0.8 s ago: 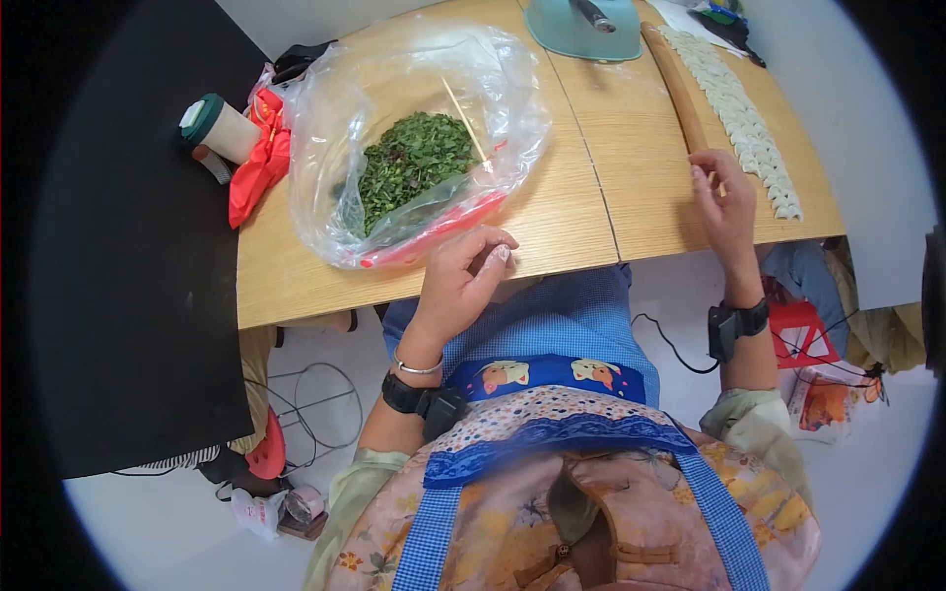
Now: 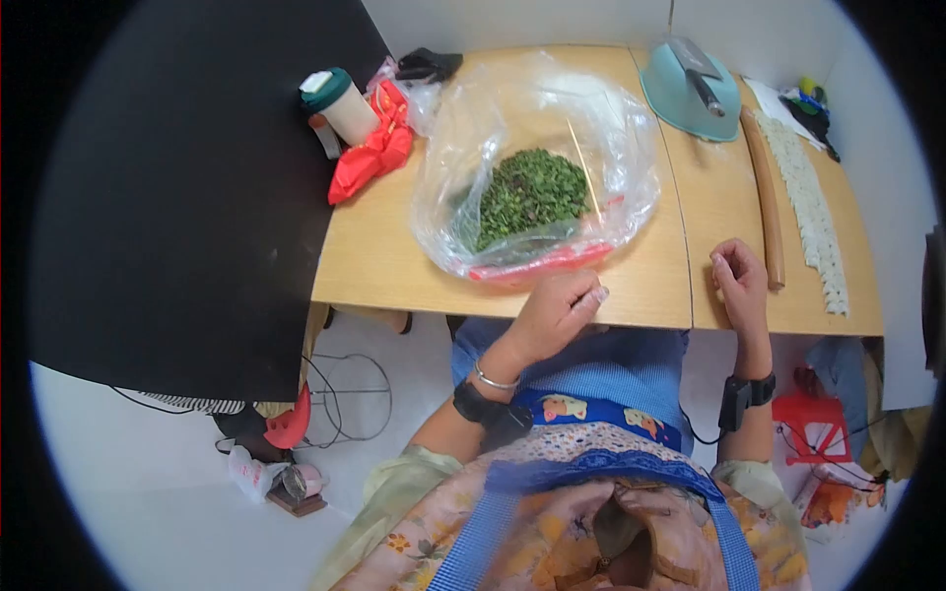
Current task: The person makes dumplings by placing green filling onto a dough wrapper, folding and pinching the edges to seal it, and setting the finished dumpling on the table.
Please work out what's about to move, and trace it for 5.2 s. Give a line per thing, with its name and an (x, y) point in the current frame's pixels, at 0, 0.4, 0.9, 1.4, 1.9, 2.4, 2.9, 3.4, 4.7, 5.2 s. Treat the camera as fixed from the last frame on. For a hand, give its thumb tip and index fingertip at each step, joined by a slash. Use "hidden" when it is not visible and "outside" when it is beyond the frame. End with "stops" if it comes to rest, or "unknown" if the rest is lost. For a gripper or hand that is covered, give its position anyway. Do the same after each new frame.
left hand: (600, 292)/(588, 306) (603, 298)/(603, 297) (604, 305)/(607, 298) (602, 303)/(606, 298) (599, 304)/(601, 298) (468, 195)/(460, 177) (462, 186)/(450, 168) (582, 257)/(581, 243) (482, 201)/(468, 189) (469, 205)/(453, 199)

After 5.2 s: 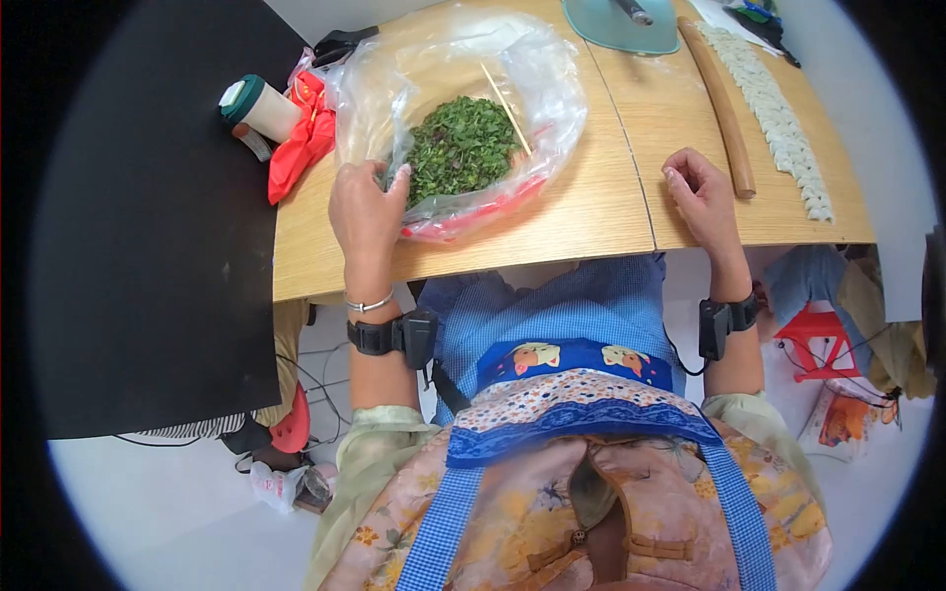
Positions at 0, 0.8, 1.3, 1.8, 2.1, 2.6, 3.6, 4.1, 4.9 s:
left hand: (389, 171)/(374, 169) (369, 163)/(366, 157) (361, 168)/(343, 168) (366, 180)/(351, 169) (356, 172)/(355, 158) (382, 195)/(375, 179) (368, 193)/(358, 175) (338, 89)/(350, 76) (357, 139)/(371, 134)
right hand: (667, 172)/(671, 176) (670, 173)/(673, 178) (669, 174)/(672, 176) (669, 173)/(671, 175) (669, 174)/(666, 171) (646, 175)/(650, 165) (481, 250)/(479, 243) (463, 218)/(458, 208) (463, 234)/(459, 225)

